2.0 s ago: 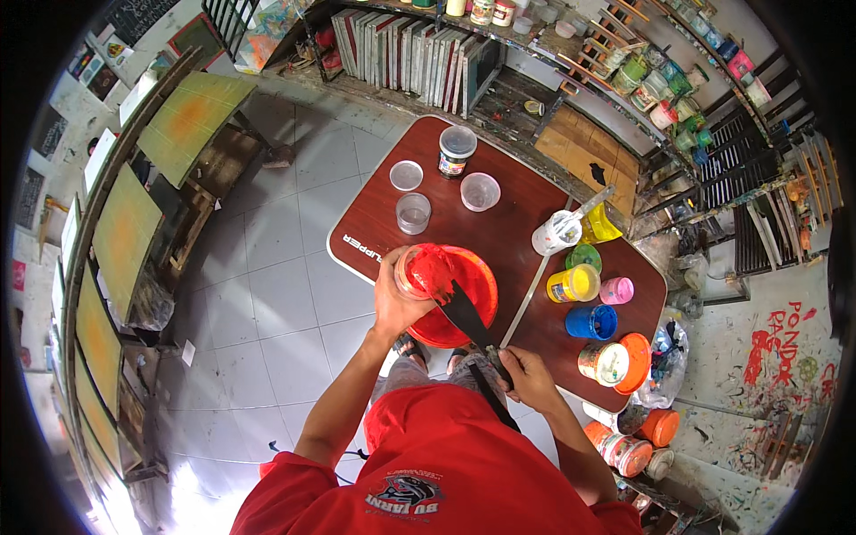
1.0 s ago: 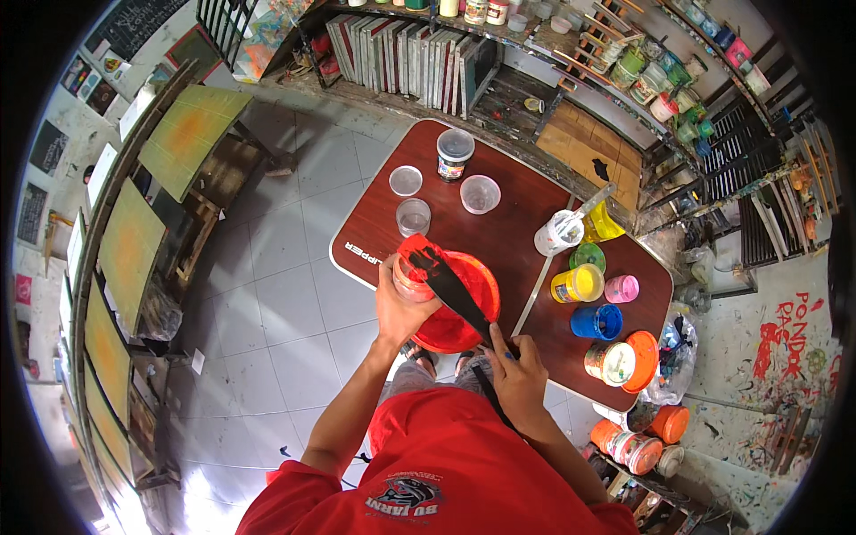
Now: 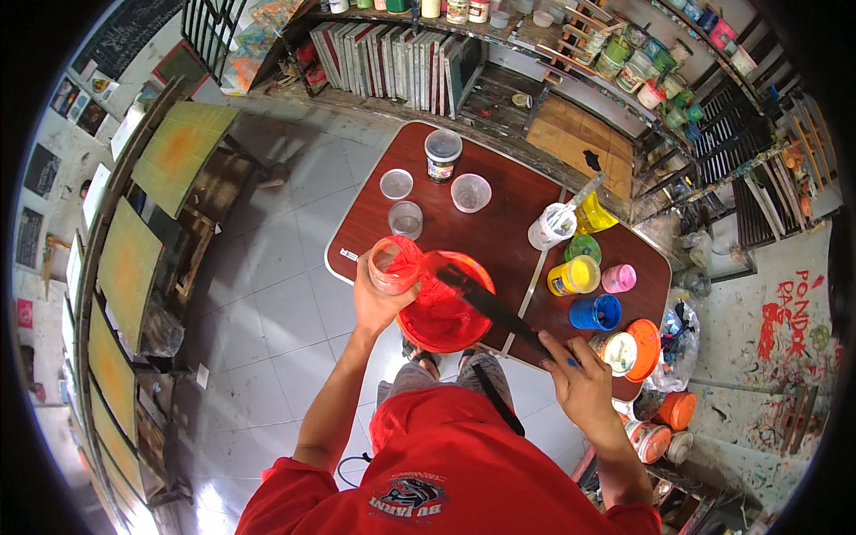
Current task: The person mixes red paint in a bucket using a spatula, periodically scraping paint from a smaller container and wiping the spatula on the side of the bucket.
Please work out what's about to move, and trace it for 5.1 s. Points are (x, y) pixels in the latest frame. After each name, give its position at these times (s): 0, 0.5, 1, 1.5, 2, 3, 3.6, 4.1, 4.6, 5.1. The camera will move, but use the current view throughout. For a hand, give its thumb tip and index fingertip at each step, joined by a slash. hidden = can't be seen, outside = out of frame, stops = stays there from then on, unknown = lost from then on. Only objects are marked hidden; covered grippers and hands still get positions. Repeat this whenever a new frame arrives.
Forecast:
small clear jar of red paint: (393, 265) (394, 279) (385, 259) (393, 269) (399, 279) (394, 282) (394, 290) (383, 297) (356, 290) (361, 296)
black spatula: (492, 308) (510, 313) (481, 343) (479, 342) (480, 335) (484, 312) (496, 328) (521, 295) (482, 343) (477, 350)
left hand: (422, 288)/(386, 248) (384, 294)/(406, 261) (373, 277)/(399, 241) (389, 293)/(402, 249) (401, 310)/(404, 253) (406, 320)/(404, 254) (404, 331)/(403, 262) (376, 324)/(394, 274) (322, 314)/(377, 256) (311, 316)/(377, 254)
right hand: (545, 363)/(542, 333) (546, 359)/(537, 364) (523, 391)/(515, 389) (516, 388)/(516, 395) (515, 381)/(508, 370) (570, 350)/(549, 320) (588, 347)/(569, 321) (566, 347)/(559, 325) (535, 380)/(522, 367) (530, 384)/(518, 367)

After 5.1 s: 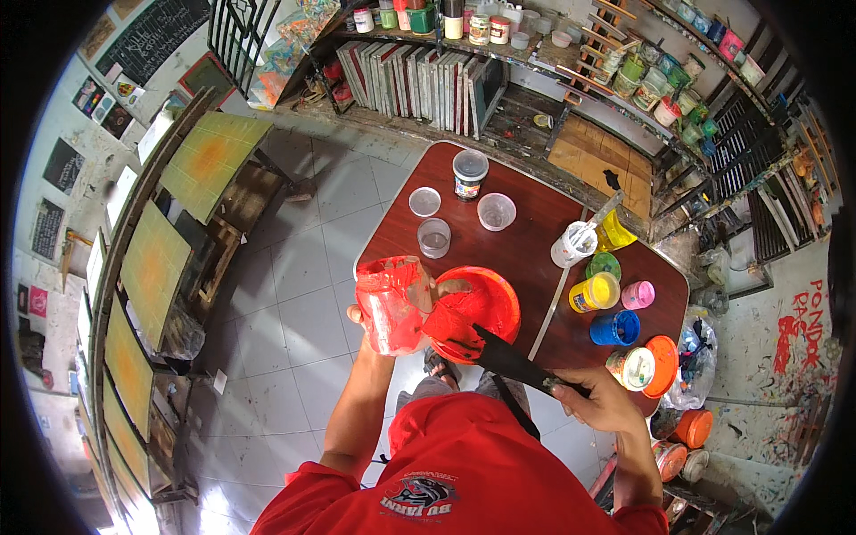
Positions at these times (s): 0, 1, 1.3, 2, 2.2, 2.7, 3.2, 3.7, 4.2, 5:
small clear jar of red paint: (395, 304) (409, 297) (403, 310) (416, 320) (412, 320) (415, 344) (404, 333) (379, 277) (384, 278) (399, 301)
black spatula: (503, 358) (507, 332) (513, 331) (505, 323) (507, 331) (519, 347) (526, 309) (490, 333) (479, 339) (522, 294)
left hand: (346, 322)/(411, 265) (398, 328)/(417, 272) (387, 342)/(424, 292) (414, 363)/(434, 294) (409, 366)/(430, 295) (390, 375)/(439, 323) (368, 339)/(430, 315) (344, 285)/(364, 253) (358, 292)/(366, 252) (391, 320)/(387, 274)
right hand: (553, 391)/(542, 375) (548, 370)/(543, 374) (561, 363)/(556, 349) (589, 344)/(567, 318) (601, 348)/(566, 325) (623, 340)/(586, 320) (630, 318)/(606, 283) (531, 387)/(536, 342) (521, 389)/(525, 351) (562, 353)/(569, 317)

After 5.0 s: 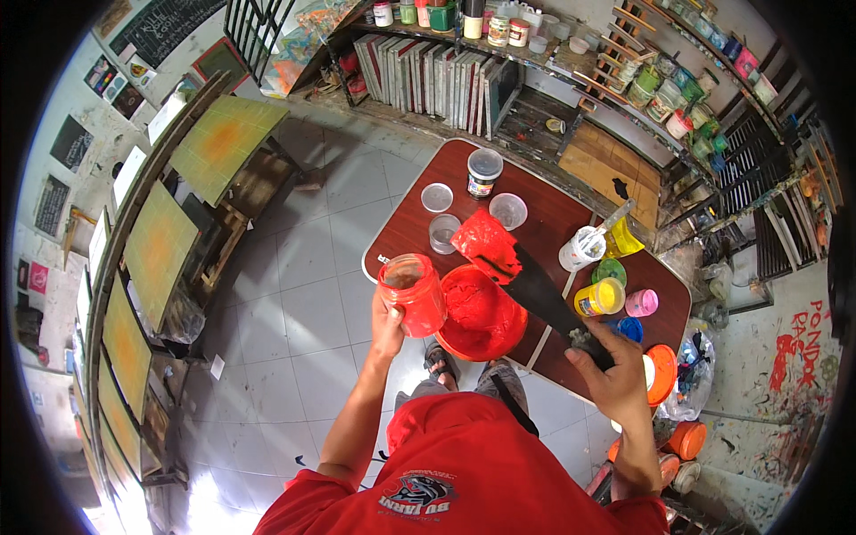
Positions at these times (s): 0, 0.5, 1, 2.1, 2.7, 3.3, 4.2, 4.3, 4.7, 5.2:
small clear jar of red paint: (412, 293) (398, 283) (400, 285) (418, 277) stops
black spatula: (536, 292) (503, 323) (526, 317) (512, 315) (510, 330) (511, 331) (505, 327) (500, 326) (515, 330) (517, 343)
left hand: (405, 311)/(401, 266) (423, 302)/(388, 261) (421, 294)/(389, 275) (484, 355)/(457, 306) stops
right hand: (572, 351)/(580, 317) (582, 349)/(560, 321) (570, 334)/(570, 327) (523, 298)/(526, 292) (527, 330)/(537, 327) (527, 343)/(540, 327) (521, 344)/(539, 338) (517, 346)/(536, 340) (536, 356)/(560, 355) (536, 371)/(550, 363)

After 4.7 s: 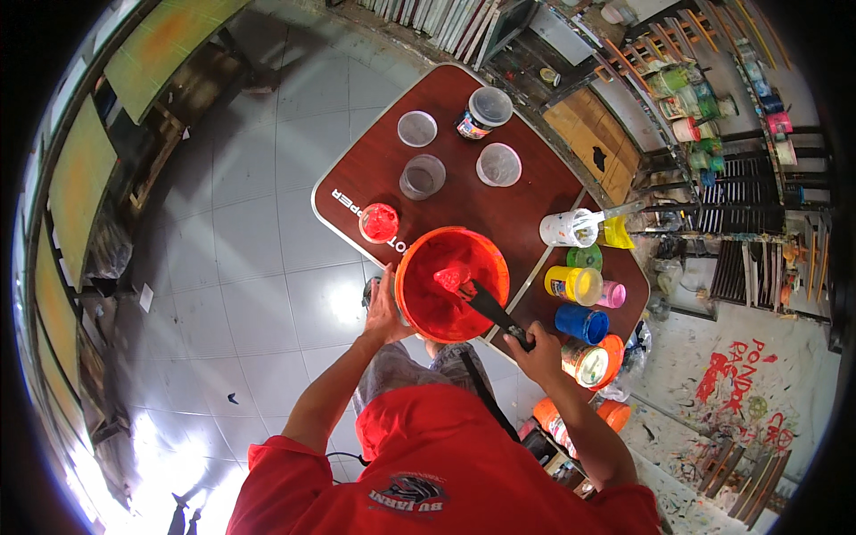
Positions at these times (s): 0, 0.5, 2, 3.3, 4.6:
small clear jar of red paint: (379, 223) (377, 224) (457, 260) (460, 258) (457, 264)
black spatula: (486, 305) (486, 322) (530, 305) (527, 303) (547, 328)
left hand: (423, 321)/(396, 267) (396, 249)/(361, 211) (476, 284)/(446, 226) (468, 284)/(443, 228) (465, 294)/(450, 231)
right hand: (505, 339)/(530, 341) (504, 357)/(519, 349) (544, 361)/(556, 352) (568, 369)/(576, 340) (612, 379)/(603, 348)

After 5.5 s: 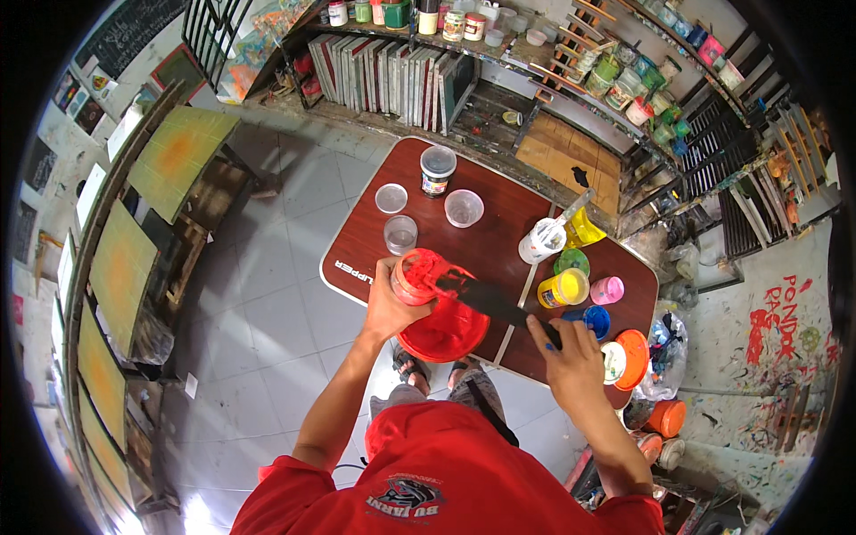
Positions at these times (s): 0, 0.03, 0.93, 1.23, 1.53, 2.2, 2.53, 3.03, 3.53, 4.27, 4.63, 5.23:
small clear jar of red paint: (417, 277) (417, 275) (361, 272) (375, 289) stops
black spatula: (488, 301) (488, 301) (486, 324) (473, 324) (466, 325) (461, 331) (465, 339) (467, 334) (465, 331) (459, 330) (476, 336) (487, 341)
left hand: (436, 297)/(402, 259) (437, 296)/(403, 259) (381, 284)/(347, 270) (397, 292)/(364, 283) (401, 315)/(362, 298) (449, 353)/(418, 312) (446, 354)/(416, 315) (445, 357)/(417, 318) (449, 358)/(418, 318) (448, 353)/(422, 318) (441, 356)/(402, 314) (385, 309)/(363, 273)
right hand: (554, 352)/(538, 320) (550, 352)/(534, 321) (524, 351)/(528, 336) (504, 330)/(509, 332) (492, 314)/(498, 313) (479, 328)/(485, 330) (483, 349)/(496, 348) (489, 350)/(496, 334) (489, 344)/(500, 332) (485, 344)/(505, 333) (507, 359)/(527, 350) (509, 371)/(521, 367)

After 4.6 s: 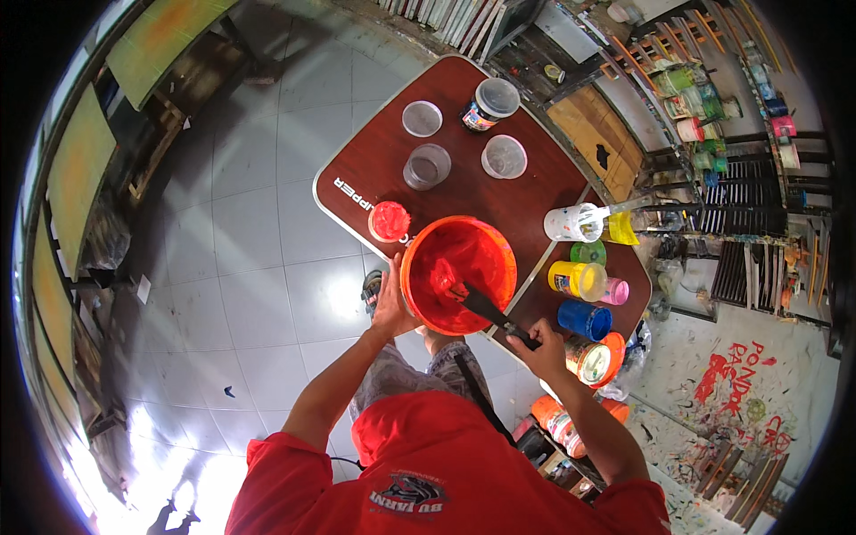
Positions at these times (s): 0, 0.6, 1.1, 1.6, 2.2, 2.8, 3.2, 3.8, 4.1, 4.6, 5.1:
small clear jar of red paint: (388, 222) (386, 221) (391, 226) (375, 223) (463, 234) (475, 249) (486, 246) (477, 254) (474, 255) (460, 249) (456, 242)
black spatula: (481, 305) (493, 315) (498, 319) (495, 311) (530, 296) (552, 299) (542, 305) (537, 326) (551, 331) (547, 319) (512, 315)
left hand: (433, 314)/(401, 257) (381, 246)/(365, 197) (405, 249)/(358, 189) (389, 238)/(329, 197) (469, 250)/(425, 193) (481, 263)/(446, 212) (490, 261)/(452, 209) (482, 271)/(448, 207) (481, 270)/(446, 212) (471, 265)/(429, 210) (467, 260)/(424, 205)
right hand: (510, 340)/(532, 336) (510, 354)/(521, 352) (509, 359)/(522, 359) (504, 353)/(519, 353) (533, 355)/(547, 355) (550, 367)/(563, 363) (558, 359)/(574, 345) (582, 397)/(583, 362) (606, 393)/(606, 360) (603, 390)/(607, 357) (543, 374)/(525, 364)

